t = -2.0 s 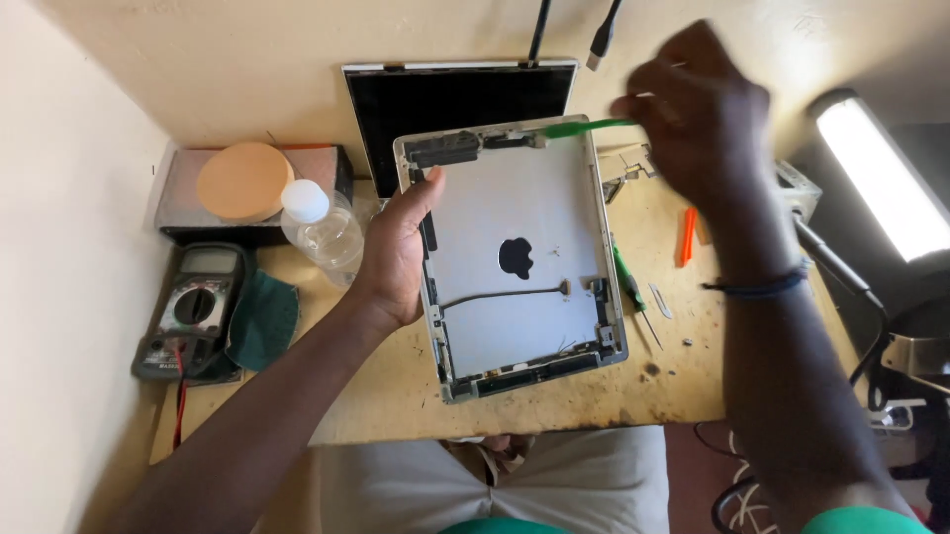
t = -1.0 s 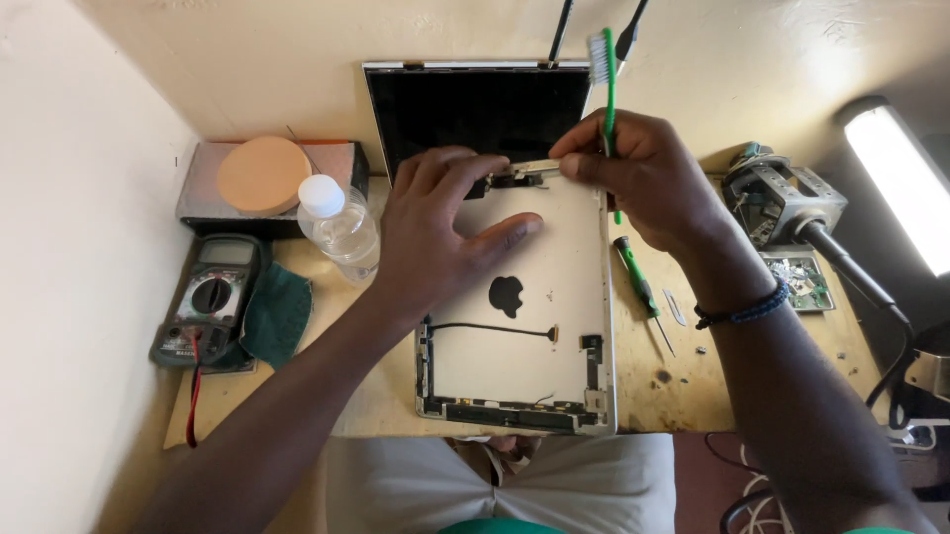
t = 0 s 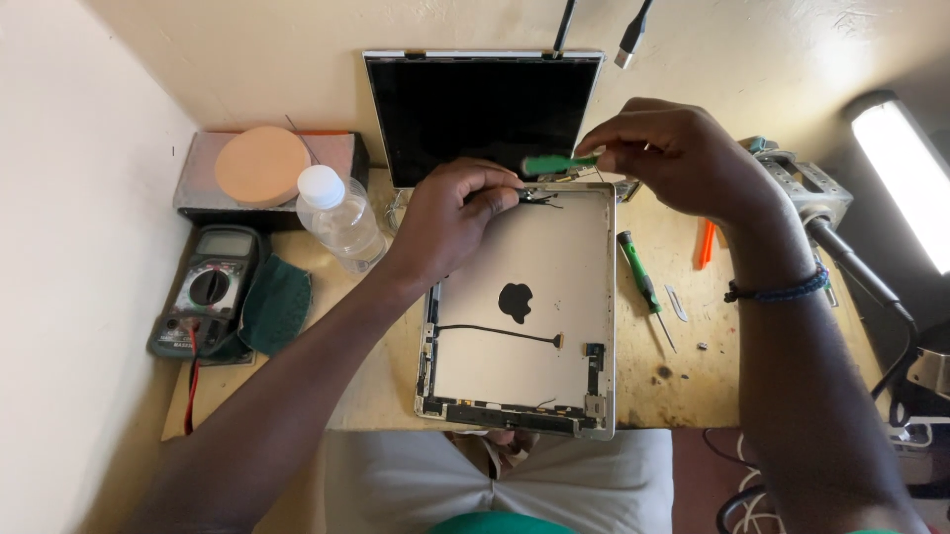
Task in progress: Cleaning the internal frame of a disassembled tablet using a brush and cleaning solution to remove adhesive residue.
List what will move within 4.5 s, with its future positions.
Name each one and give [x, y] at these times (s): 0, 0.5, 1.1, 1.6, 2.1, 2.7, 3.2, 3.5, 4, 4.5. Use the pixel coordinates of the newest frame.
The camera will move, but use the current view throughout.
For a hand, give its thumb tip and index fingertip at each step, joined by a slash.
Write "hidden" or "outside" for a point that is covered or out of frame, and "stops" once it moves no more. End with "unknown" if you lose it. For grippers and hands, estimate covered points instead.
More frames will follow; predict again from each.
silver tablet back housing: [518, 307] [521, 310] [515, 312] [515, 313] [515, 316] [501, 311] [495, 315] [495, 317] [491, 306] [488, 310]
green toothbrush: [591, 160] [568, 182] [565, 181] [564, 180] [557, 185] [603, 175] [599, 188] [593, 187] [574, 190] [613, 189]
left hand: [513, 193]/[521, 186] [512, 207]/[525, 188] [504, 198]/[521, 186] [503, 201]/[522, 187] [513, 212]/[519, 192] [537, 223]/[524, 181] [522, 203]/[524, 187] [517, 202]/[522, 179] [508, 198]/[510, 176] [496, 209]/[509, 188]
right hand: [601, 156]/[583, 145] [584, 174]/[579, 174] [577, 162]/[576, 167] [571, 161]/[573, 166] [571, 174]/[561, 170] [615, 169]/[612, 167] [607, 179]/[605, 174] [602, 142]/[602, 160] [586, 168]/[582, 170] [621, 143]/[607, 171]

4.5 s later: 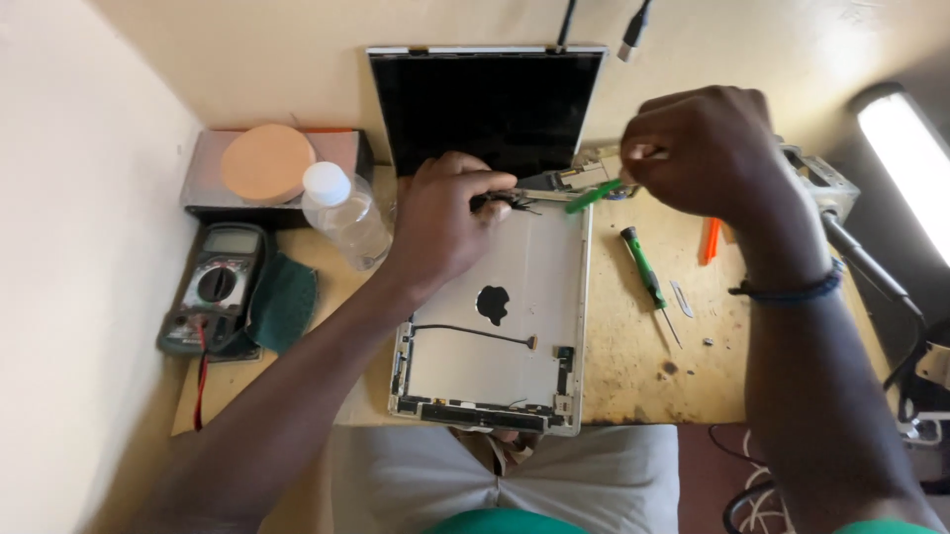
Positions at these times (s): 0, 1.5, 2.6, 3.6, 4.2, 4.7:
silver tablet back housing: [491, 307] [496, 316] [513, 302] [597, 297] [602, 171] [593, 173]
green toothbrush: [616, 185] [548, 199] [618, 142] [611, 102] [770, 71] outside
left hand: [499, 206]/[512, 185] [490, 202]/[517, 182] [462, 189]/[499, 175] [531, 222]/[543, 219] [477, 171]/[470, 166] [485, 186]/[480, 141]
right hand: [624, 139]/[610, 168] [570, 176]/[562, 171] [626, 150]/[621, 145] [599, 142]/[580, 138] [808, 120]/[731, 93] [719, 74]/[707, 65]

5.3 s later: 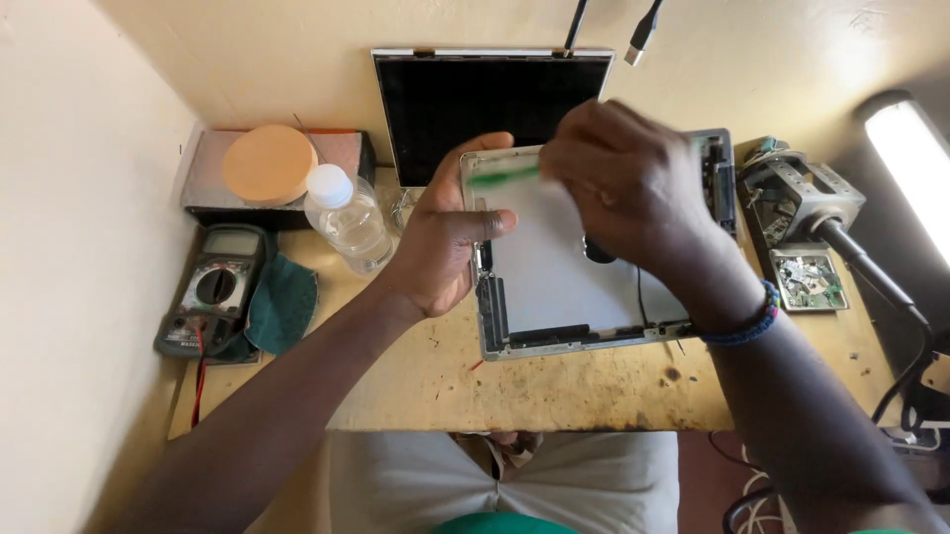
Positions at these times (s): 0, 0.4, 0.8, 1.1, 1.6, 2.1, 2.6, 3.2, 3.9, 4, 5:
silver tablet back housing: [597, 246] [589, 237] [597, 253] [587, 240] [594, 243] [567, 235] [559, 249] [558, 251] [556, 250] [558, 249] [561, 237]
green toothbrush: [528, 171] [560, 143] [524, 172] [565, 142] [546, 159] [638, 125] [582, 147] [556, 209] [642, 147] [618, 143] [695, 102]
left hand: [511, 222]/[508, 141] [504, 220]/[502, 144] [511, 226]/[513, 155] [500, 219]/[501, 149] [501, 216]/[501, 147] [482, 211]/[486, 143] [482, 168]/[486, 148] [458, 146]/[493, 147] [455, 158]/[480, 152] [454, 158]/[480, 149] [436, 168]/[463, 152]
right hand: [553, 150]/[556, 166] [572, 128]/[570, 148] [556, 154]/[551, 165] [585, 129]/[579, 151] [571, 138]/[563, 154] [648, 100]/[639, 121] [598, 139]/[595, 150] [567, 176]/[569, 185] [648, 116]/[638, 138] [632, 133]/[627, 144] [659, 138]/[672, 120]

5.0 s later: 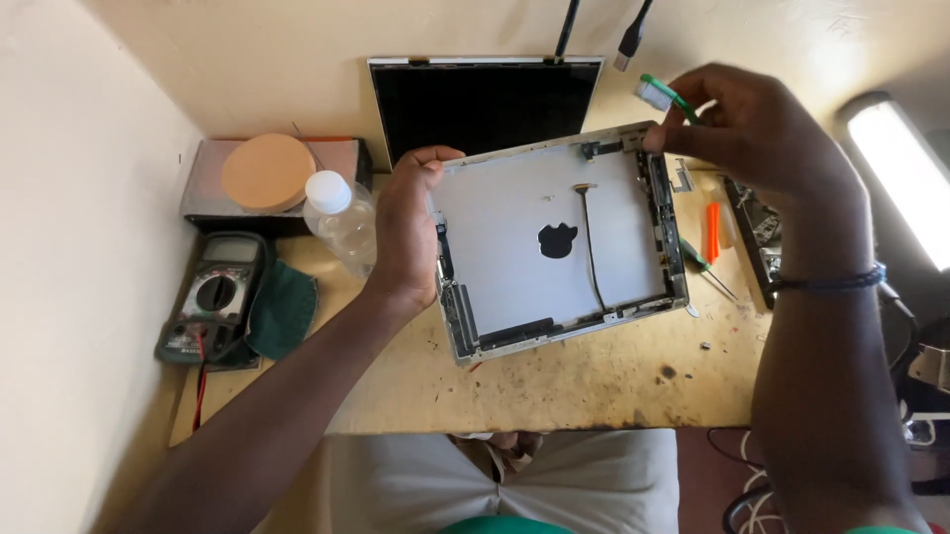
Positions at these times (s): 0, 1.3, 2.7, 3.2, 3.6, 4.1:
silver tablet back housing: [557, 240] [668, 202] [584, 277] [571, 288] [569, 296] [562, 307]
green toothbrush: [683, 107] [918, 41] [653, 113] [598, 159] [618, 160] [605, 178]
left hand: [432, 176]/[458, 159] [518, 273]/[544, 160] [505, 261]/[558, 205] [501, 262]/[549, 179] [497, 262]/[553, 215] [496, 266]/[543, 223]
right hand: [649, 142]/[662, 124] [813, 50]/[808, 39] [640, 91]/[662, 101] [609, 126]/[627, 134] [637, 142]/[648, 128] [624, 161]/[628, 163]

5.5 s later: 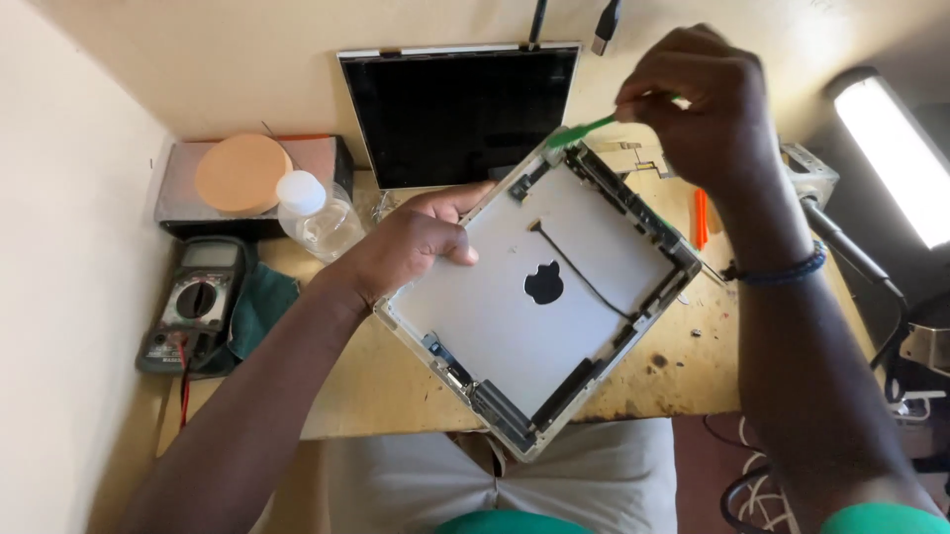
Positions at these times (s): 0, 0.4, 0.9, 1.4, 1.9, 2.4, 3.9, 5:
silver tablet back housing: [540, 291] [536, 294] [523, 339] [539, 366] stops
green toothbrush: [609, 120] [572, 191] [570, 151] [541, 146] [559, 119] [564, 110] [536, 197] [530, 214]
clear plastic bottle with white cap: [322, 221] [322, 221] [322, 221] [322, 221] [322, 221] [446, 218] [450, 188] [433, 167]
left hand: [469, 250]/[499, 190] [463, 252]/[511, 199] [487, 284]/[526, 240] [500, 268]/[519, 257] [365, 127]/[349, 81] [463, 273]/[442, 181] [440, 216]/[468, 156] [457, 166]/[484, 166]
right hand: [597, 115]/[604, 122] [579, 158]/[584, 157] [582, 143]/[580, 144] [560, 159]/[549, 149] [570, 140]/[564, 136] [577, 100]/[572, 154] [558, 203]/[547, 197] [551, 205]/[538, 202]

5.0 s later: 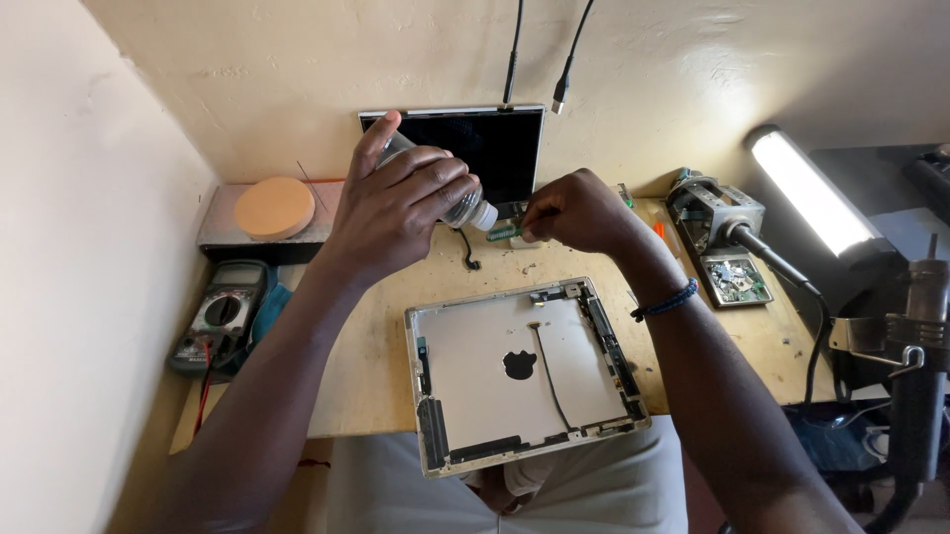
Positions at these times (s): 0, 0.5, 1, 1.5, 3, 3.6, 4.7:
left hand: [452, 178]/[472, 179] [462, 182]/[476, 185] [457, 172]/[475, 175] [454, 176]/[476, 175] [438, 191]/[478, 171] [451, 174]/[476, 167] [452, 168]/[485, 164]

